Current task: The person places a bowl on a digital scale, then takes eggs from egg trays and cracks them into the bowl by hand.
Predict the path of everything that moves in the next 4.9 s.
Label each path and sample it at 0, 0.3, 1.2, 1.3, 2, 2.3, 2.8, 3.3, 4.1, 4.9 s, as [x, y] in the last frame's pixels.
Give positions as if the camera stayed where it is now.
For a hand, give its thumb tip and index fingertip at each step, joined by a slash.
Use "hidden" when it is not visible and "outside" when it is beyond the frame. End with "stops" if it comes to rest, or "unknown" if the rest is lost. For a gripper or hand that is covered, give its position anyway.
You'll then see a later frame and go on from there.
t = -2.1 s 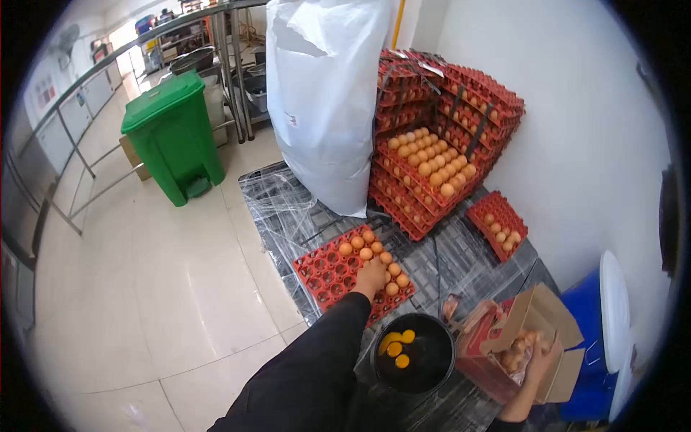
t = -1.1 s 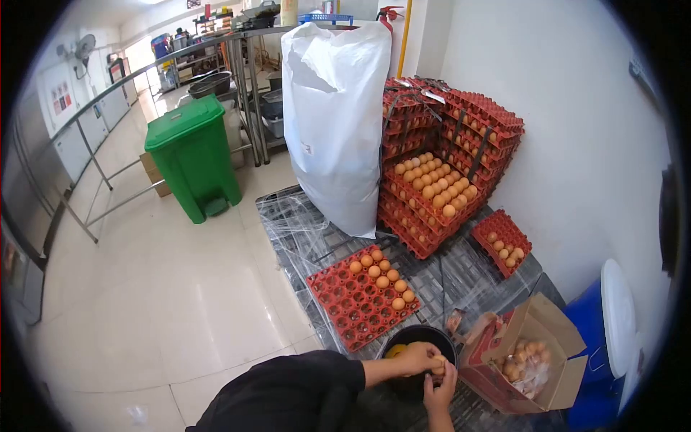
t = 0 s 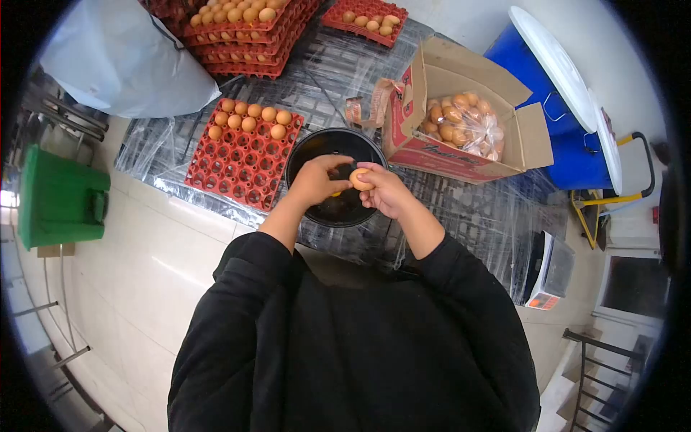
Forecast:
brown egg: [362, 179] [350, 179] [343, 181] [342, 181] [347, 156] [489, 84] hidden hidden hidden hidden
brown egg: [248, 124] [248, 124] [248, 124] [248, 124] [248, 124] [248, 124] [249, 123] [347, 193] [374, 185] [345, 181]
left hand: [347, 180]/[344, 161] [348, 189]/[348, 170] [343, 189]/[342, 172] [342, 189]/[341, 172] [324, 157]/[325, 140] [243, 128]/[231, 120] [253, 119]/[245, 119] [346, 184]/[341, 177] [347, 189]/[345, 164] [342, 187]/[350, 168]
right hand: [361, 173]/[358, 168] [350, 169]/[345, 175] [341, 174]/[336, 175] [341, 174]/[336, 175] [338, 156]/[340, 149] [473, 85]/[491, 75] [449, 141]/[463, 125] [341, 200]/[346, 173] [371, 181]/[371, 172] [346, 169]/[341, 172]

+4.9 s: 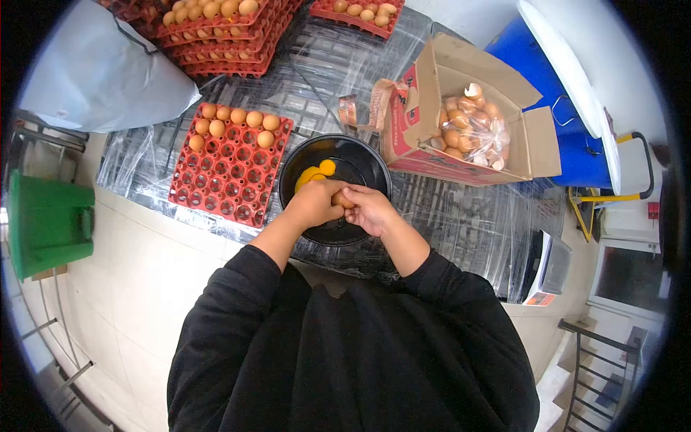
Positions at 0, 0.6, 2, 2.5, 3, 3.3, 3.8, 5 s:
brown egg: [266, 138] [266, 138] [347, 190] [386, 207] [354, 197] [351, 201] [348, 205] [470, 97]
left hand: [341, 209]/[349, 186] [333, 209]/[343, 193] [355, 194]/[341, 177] [322, 183]/[302, 177] [350, 212]/[359, 184] [345, 209]/[354, 191] [341, 212]/[350, 195] [260, 128]/[258, 113]
right hand: [345, 188]/[338, 188] [338, 196]/[340, 187] [351, 216]/[360, 179] [382, 214]/[386, 197] [356, 191]/[350, 185] [353, 195]/[346, 193] [348, 204]/[342, 200] [482, 107]/[501, 95]

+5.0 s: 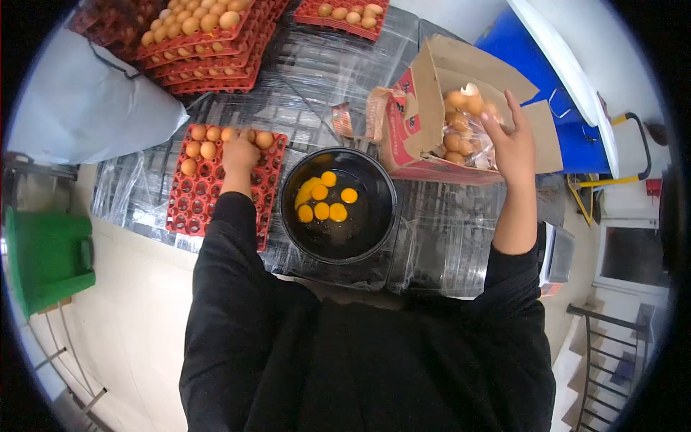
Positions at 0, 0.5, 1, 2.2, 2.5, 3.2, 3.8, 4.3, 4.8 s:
brown egg: [247, 136] [248, 136] [304, 174] [399, 231] [394, 218] [362, 224] [358, 219] [500, 153] hidden
left hand: [253, 147]/[250, 131] [249, 145]/[247, 128] [301, 175]/[294, 160] [244, 207]/[236, 197] [359, 232]/[354, 203] [355, 227]/[357, 209] [348, 223]/[352, 211] [271, 166]/[259, 149] [271, 141]/[258, 134]
right hand: [487, 115]/[504, 99] [461, 176]/[474, 156] [365, 235]/[372, 195] [390, 233]/[392, 214] [388, 214]/[381, 199] [360, 210]/[353, 211] [350, 219]/[348, 215] [479, 154]/[493, 125] [470, 182]/[486, 161]

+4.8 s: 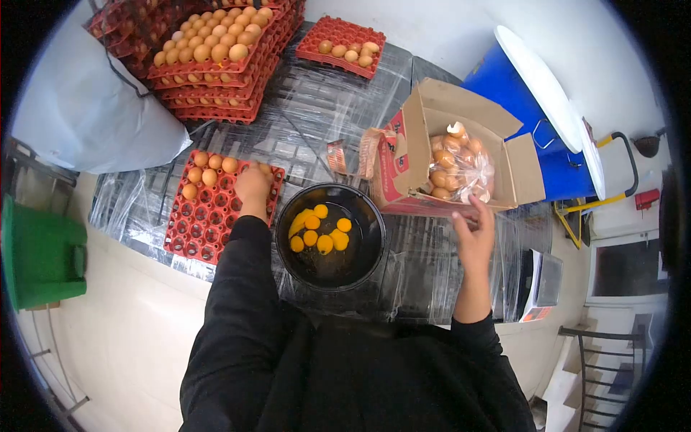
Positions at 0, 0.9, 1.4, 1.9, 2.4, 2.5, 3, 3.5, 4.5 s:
brown egg: [263, 171] [387, 260] [369, 253] [352, 253] [346, 245] [345, 244] [347, 236] [486, 140] hidden
brown egg: [190, 191] [190, 191] [190, 191] [190, 191] [190, 191] [190, 191] [190, 191] [189, 190] [376, 263]
left hand: [269, 173]/[257, 166] [316, 254]/[295, 242] [353, 266]/[354, 238] [347, 259]/[355, 239] [342, 253]/[348, 233] [340, 252]/[346, 233] [335, 247]/[345, 225] [198, 190]/[181, 180] [320, 263]/[314, 255]
right hand: [453, 216]/[468, 196] [381, 267]/[385, 248] [361, 257]/[360, 237] [351, 245]/[345, 243] [347, 242]/[339, 239] [345, 243]/[338, 238] [338, 245]/[338, 231] [468, 150]/[489, 126] [363, 270]/[372, 251]

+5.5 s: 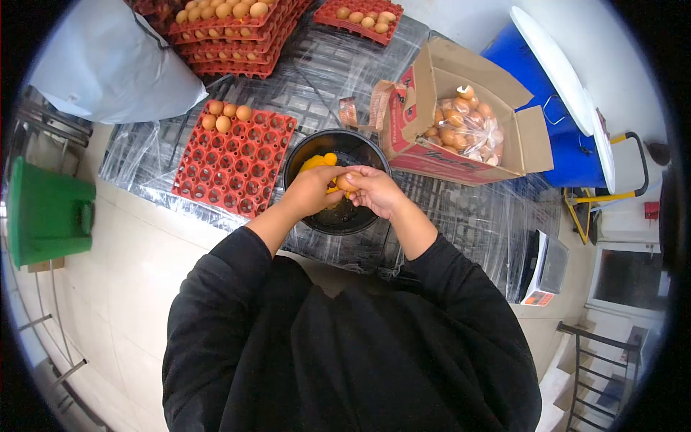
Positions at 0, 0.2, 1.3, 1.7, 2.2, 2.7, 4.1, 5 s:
brown egg: [347, 181] [344, 181] [458, 90] hidden hidden hidden hidden hidden
brown egg: [223, 124] [223, 124] [223, 124] [224, 120] [235, 118] [371, 218] [340, 178] [360, 169]
left hand: [344, 195]/[348, 169] [343, 192]/[348, 170] [232, 123]/[222, 116] [230, 122]/[219, 111] [244, 121]/[230, 115] [334, 212]/[328, 206] [341, 187]/[342, 167] [349, 180]/[355, 157]
right hand: [347, 174]/[343, 173] [346, 175]/[340, 173] [456, 107]/[469, 92] [473, 144]/[490, 128] [407, 163]/[425, 136] [360, 225]/[363, 203] [341, 168]/[334, 171] [351, 175]/[358, 165]

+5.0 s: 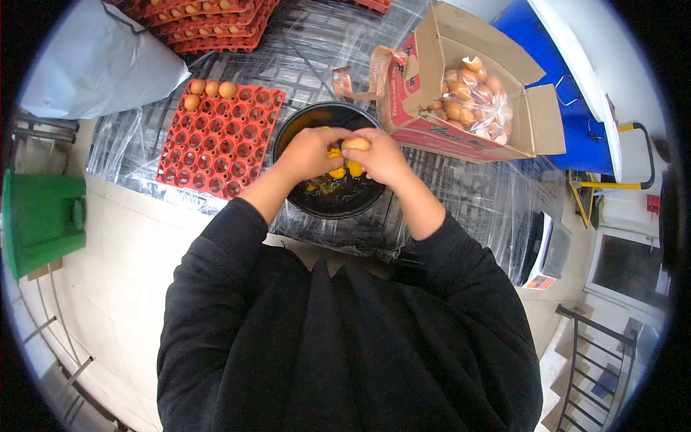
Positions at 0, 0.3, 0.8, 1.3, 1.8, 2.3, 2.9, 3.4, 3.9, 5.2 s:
brown egg: [355, 146] [489, 96] hidden hidden hidden hidden hidden hidden hidden hidden
brown egg: [192, 103] [192, 103] [192, 103] [192, 103] [192, 103] [192, 103] [192, 103] [192, 103] [192, 101] [363, 218]
left hand: [342, 159]/[349, 133] [280, 122]/[271, 112] [237, 162]/[220, 157] [239, 167]/[223, 156] [238, 168]/[222, 156] [238, 169]/[223, 157] [239, 167]/[221, 159] [238, 164]/[221, 158] [207, 106]/[183, 96] [370, 217]/[350, 202]
right hand: [345, 154]/[353, 142] [465, 94]/[485, 77] [338, 163]/[333, 153] [307, 181]/[302, 178] [307, 181]/[302, 178] [307, 184]/[306, 178] [313, 195]/[313, 194] [302, 205]/[316, 206] [319, 219]/[324, 213] [363, 229]/[365, 200]

